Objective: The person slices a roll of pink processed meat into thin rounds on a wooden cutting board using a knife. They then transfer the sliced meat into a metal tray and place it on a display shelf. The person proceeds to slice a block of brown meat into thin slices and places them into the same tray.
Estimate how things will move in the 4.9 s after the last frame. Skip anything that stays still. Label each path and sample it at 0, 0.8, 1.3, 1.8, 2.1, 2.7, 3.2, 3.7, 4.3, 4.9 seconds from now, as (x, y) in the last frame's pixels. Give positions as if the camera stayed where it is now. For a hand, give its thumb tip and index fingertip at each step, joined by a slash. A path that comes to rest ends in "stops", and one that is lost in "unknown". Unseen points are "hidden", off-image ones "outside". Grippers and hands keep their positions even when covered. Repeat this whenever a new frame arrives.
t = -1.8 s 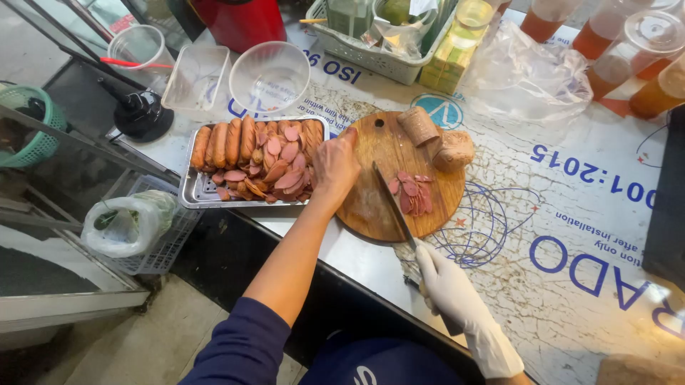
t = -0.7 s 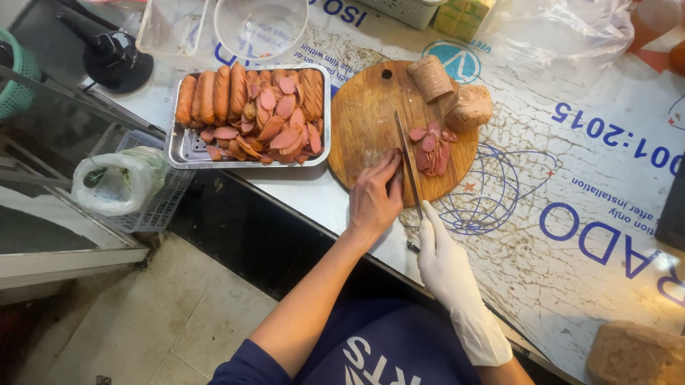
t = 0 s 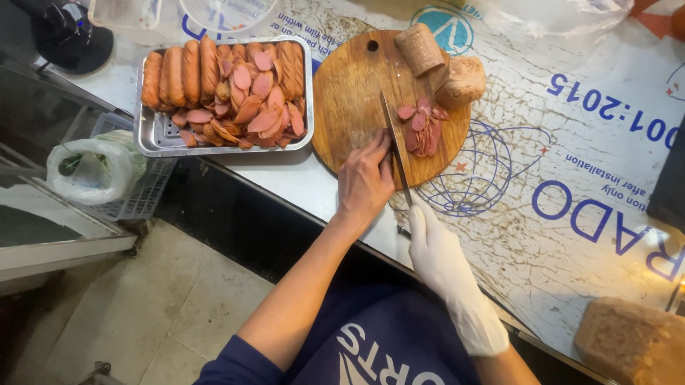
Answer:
kitchen knife with wooden handle: (404, 180) (405, 181) (404, 174) (409, 187) (408, 191) (403, 177) (397, 168) (412, 178) (402, 178) (402, 178)
piece of pink sausage: (390, 148) (390, 148) (387, 152) (389, 153) (388, 154) (388, 153) (386, 155) (385, 160) stops
right hand: (414, 209)/(409, 192) (419, 208)/(411, 191) (412, 190)/(402, 180) (414, 192)/(400, 181) (425, 217)/(416, 214) (413, 193)/(403, 182) (408, 183)/(398, 174) (425, 200)/(412, 190) (413, 198)/(402, 191) (414, 197)/(404, 187)

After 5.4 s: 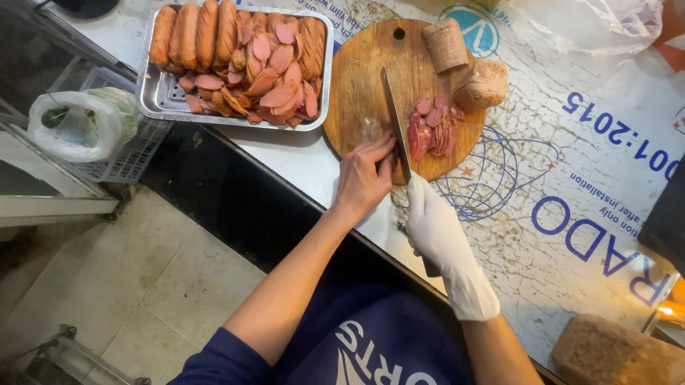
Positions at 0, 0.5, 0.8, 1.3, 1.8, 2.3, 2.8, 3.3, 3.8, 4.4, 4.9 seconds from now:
kitchen knife with wooden handle: (405, 166) (415, 178) (404, 174) (407, 191) (401, 174) (402, 177) (399, 161) (402, 171) (403, 184) (402, 170) (398, 163)
right hand: (414, 182)/(402, 174) (425, 196)/(413, 185) (415, 191)/(402, 182) (421, 217)/(411, 214) (412, 194)/(401, 183) (414, 197)/(402, 190) (407, 175)/(401, 166) (414, 192)/(402, 182) (412, 203)/(408, 197) (409, 190)/(400, 179) (404, 180)/(394, 173)

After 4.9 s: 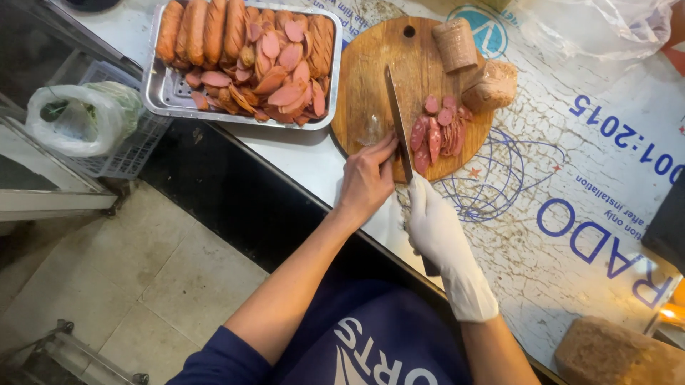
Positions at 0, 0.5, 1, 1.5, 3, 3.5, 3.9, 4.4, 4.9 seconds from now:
right hand: (413, 181)/(403, 173) (412, 173)/(403, 164) (417, 193)/(406, 185) (418, 192)/(410, 179) (416, 190)/(404, 185) (416, 196)/(404, 187) (412, 192)/(399, 188) (408, 180)/(397, 174) (413, 190)/(402, 179)

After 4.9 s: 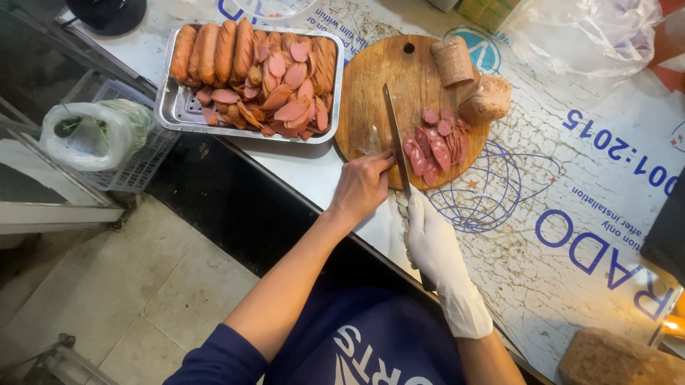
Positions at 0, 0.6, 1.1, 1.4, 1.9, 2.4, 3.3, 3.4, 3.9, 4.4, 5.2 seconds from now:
kitchen knife with wooden handle: (405, 180) (402, 185) (419, 163) (438, 163) (481, 187) (479, 205) (449, 188) (441, 187) (429, 178) (279, 117) (333, 101)
pile of dark pink sausage slices: (436, 145) (436, 145) (436, 145) (440, 149) (440, 150) (444, 150) (428, 126) (428, 124) (396, 101) (206, 108) (185, 119)
left hand: (390, 169)/(399, 161) (389, 170)/(397, 164) (394, 171)/(405, 161) (419, 144)/(420, 128) (415, 101)/(411, 87) (445, 132)/(430, 106) (462, 132)/(422, 91) (454, 128)/(421, 92) (410, 107)/(408, 87) (192, 81)/(174, 78) (189, 61)/(161, 49)
right hand: (413, 198)/(402, 188) (413, 200)/(404, 194) (426, 178)/(420, 169) (434, 196)/(447, 168) (485, 238)/(488, 213) (478, 247)/(482, 225) (457, 199)/(439, 201) (447, 196)/(431, 198) (440, 187)/(428, 204) (275, 106)/(307, 124) (349, 105)/(331, 105)

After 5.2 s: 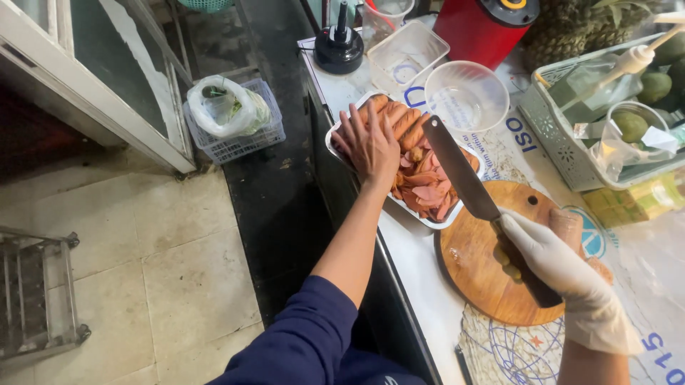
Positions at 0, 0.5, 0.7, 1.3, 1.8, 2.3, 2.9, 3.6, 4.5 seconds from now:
kitchen knife with wooden handle: (484, 205) (541, 292) (525, 281) (516, 257) stops
metal tray of sausages and slices: (409, 160) (415, 161) (413, 158) (402, 154) (400, 164) outside outside outside outside
pile of dark pink sausage slices: (348, 148) (372, 148) (372, 148) (368, 151) (362, 157) (489, 368) outside outside outside
left hand: (386, 117)/(370, 99) (327, 106)/(321, 89) (329, 112)/(333, 98) (363, 92)/(361, 103) (364, 71)/(365, 93) (651, 369)/(622, 365) unknown
right hand: (503, 217)/(477, 207) (555, 315)/(535, 293) (526, 308)/(530, 287) (468, 218)/(477, 214) (454, 219)/(460, 219) outside unknown

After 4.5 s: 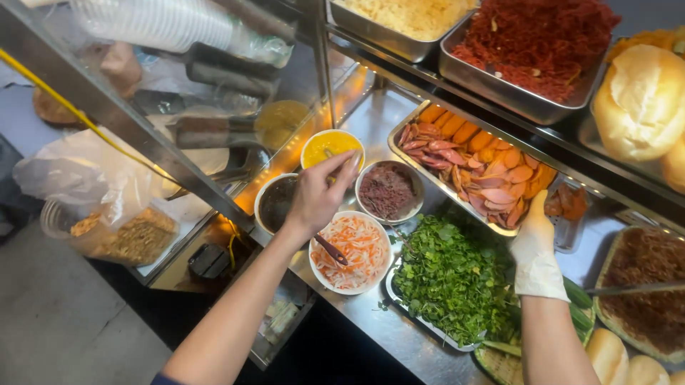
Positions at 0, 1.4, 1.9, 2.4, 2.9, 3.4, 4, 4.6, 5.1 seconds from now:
metal tray of sausages and slices: (474, 169) (410, 128) (405, 121) (405, 121) (405, 121) (405, 121) (405, 121) (405, 121) hidden
perforated metal tray with meat strips: (567, 212) (567, 212) (534, 208) (526, 194) (528, 198) (531, 198) (482, 264) outside outside
pile of dark pink sausage slices: (431, 148) (384, 121) (382, 126) (382, 126) (382, 126) (382, 126) (382, 126) hidden hidden
right hand: (531, 174)/(515, 198) (459, 127)/(466, 142) (460, 156)/(463, 143) (560, 196)/(542, 190) (595, 277)/(593, 268) (577, 248)/(577, 240) (540, 352)/(540, 340) (182, 365)/(161, 333) outside

